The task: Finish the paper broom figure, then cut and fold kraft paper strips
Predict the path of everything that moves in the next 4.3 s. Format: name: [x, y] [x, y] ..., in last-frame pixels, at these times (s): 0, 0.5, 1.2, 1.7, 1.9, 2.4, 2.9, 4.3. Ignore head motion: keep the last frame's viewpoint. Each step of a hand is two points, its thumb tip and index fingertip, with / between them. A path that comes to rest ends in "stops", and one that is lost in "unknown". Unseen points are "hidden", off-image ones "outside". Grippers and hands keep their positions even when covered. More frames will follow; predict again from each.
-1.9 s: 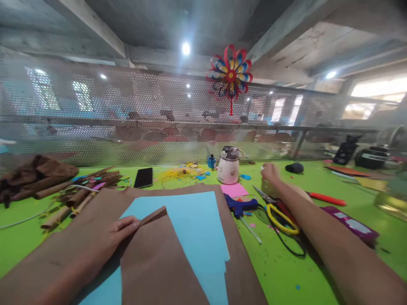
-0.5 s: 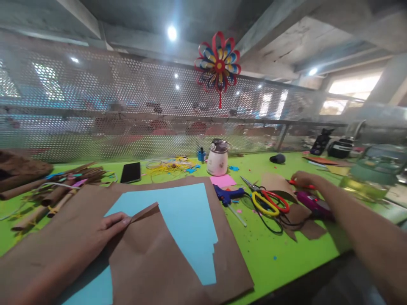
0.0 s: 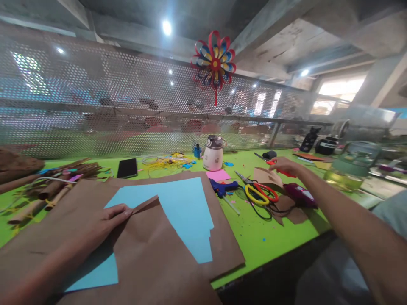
long kraft paper strip: hidden [160, 272] [163, 290] outside outside [166, 301] stops
red-handled knife: [268, 162] [271, 169] [227, 162] [277, 207] [253, 205] [235, 195] [218, 193] hidden
small tan paper piece: [268, 177] [268, 183] [203, 176] [255, 242] [244, 243] [228, 229] stops
red and yellow scissors: [257, 191] [257, 191] [257, 191] [257, 191] [257, 191] [257, 191] [253, 191] [264, 231]
right hand: [268, 167]/[269, 166] [274, 173]/[273, 170] [216, 168]/[220, 168] [262, 224]/[267, 226] [245, 222]/[250, 225] [229, 203]/[236, 208] [258, 198]/[258, 193] [275, 239]/[265, 229]

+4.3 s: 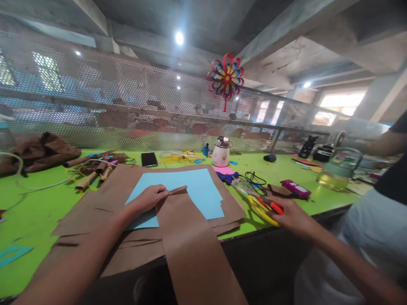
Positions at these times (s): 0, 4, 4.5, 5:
long kraft paper strip: [191, 246] [180, 203] [178, 200] [178, 207]
red and yellow scissors: [262, 206] hidden hidden [257, 197]
white lidded jug: [221, 152] hidden hidden [233, 145]

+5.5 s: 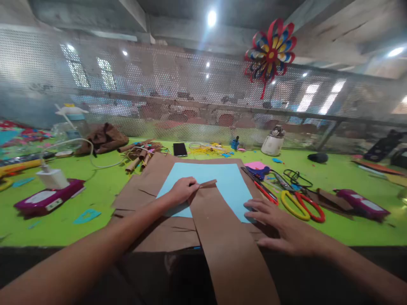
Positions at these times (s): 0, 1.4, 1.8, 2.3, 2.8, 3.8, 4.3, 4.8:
long kraft paper strip: [228, 241] [233, 232] [242, 241] [228, 234] [235, 245] [222, 229] [232, 228] [245, 237]
left hand: [199, 186]/[194, 191] [215, 184]/[216, 187] [220, 183]/[220, 188] [219, 183]/[216, 187] [218, 185]/[213, 190] [216, 173]/[213, 177] [224, 180]/[226, 183] [224, 188]/[218, 191]
right hand: [262, 242]/[246, 218] [224, 181]/[227, 187] [225, 183]/[226, 187] [227, 181]/[232, 187] [229, 184]/[230, 187] [242, 169]/[232, 160] [234, 168]/[229, 173] [225, 187]/[230, 189]

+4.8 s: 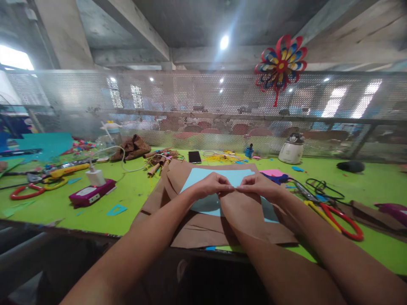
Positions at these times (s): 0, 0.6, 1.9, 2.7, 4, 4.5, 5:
long kraft paper strip: [261, 244] [241, 240] [240, 234] [239, 228] [238, 225] [237, 227] [243, 233]
left hand: [237, 190]/[231, 194] [226, 189]/[227, 188] [233, 182]/[232, 190] [232, 180]/[236, 182] [231, 179]/[234, 182] [233, 182]/[235, 186] [230, 181]/[227, 188]
right hand: [238, 190]/[244, 193] [241, 188]/[236, 188] [240, 182]/[238, 185] [241, 179]/[239, 182] [243, 177]/[244, 181] [239, 181]/[237, 184] [241, 180]/[241, 186]

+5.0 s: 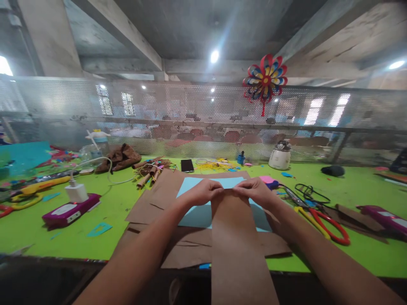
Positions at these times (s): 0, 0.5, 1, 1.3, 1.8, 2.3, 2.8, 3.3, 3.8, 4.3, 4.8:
long kraft paper strip: [238, 246] [236, 253] [239, 255] [238, 253] [239, 254] [238, 250] [290, 256] [232, 263] [227, 264] stops
left hand: [223, 191]/[221, 198] [222, 194]/[219, 200] [220, 195]/[213, 200] [218, 196]/[212, 200] [218, 194]/[213, 196] [227, 198]/[228, 198] [219, 182]/[227, 193] [223, 202]/[222, 205] [227, 195]/[221, 205] [226, 199]/[224, 206] [221, 200]/[222, 202]
right hand: [234, 190]/[234, 195] [235, 191]/[238, 196] [237, 190]/[241, 194] [236, 190]/[239, 195] [237, 189]/[237, 195] [236, 197]/[230, 194] [230, 203]/[230, 206] [233, 201]/[230, 201] [230, 199]/[222, 201] [231, 199]/[225, 197] [232, 200]/[230, 203]

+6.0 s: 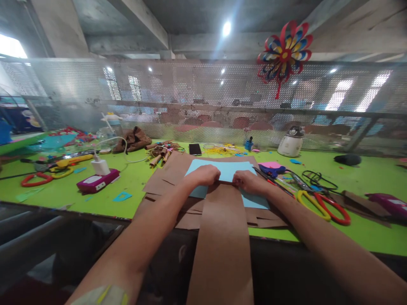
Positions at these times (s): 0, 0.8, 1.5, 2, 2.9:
long kraft paper strip: [223, 241] [227, 229] [232, 227] [231, 227] [237, 227]
left hand: [211, 181]/[216, 183] [224, 171]/[216, 181] [226, 178]/[222, 183] [226, 178]/[224, 182] [223, 179]/[221, 183]
right hand: [241, 183]/[235, 186] [236, 176]/[233, 180] [234, 175]/[230, 176] [233, 176]/[233, 180] [233, 175]/[234, 180]

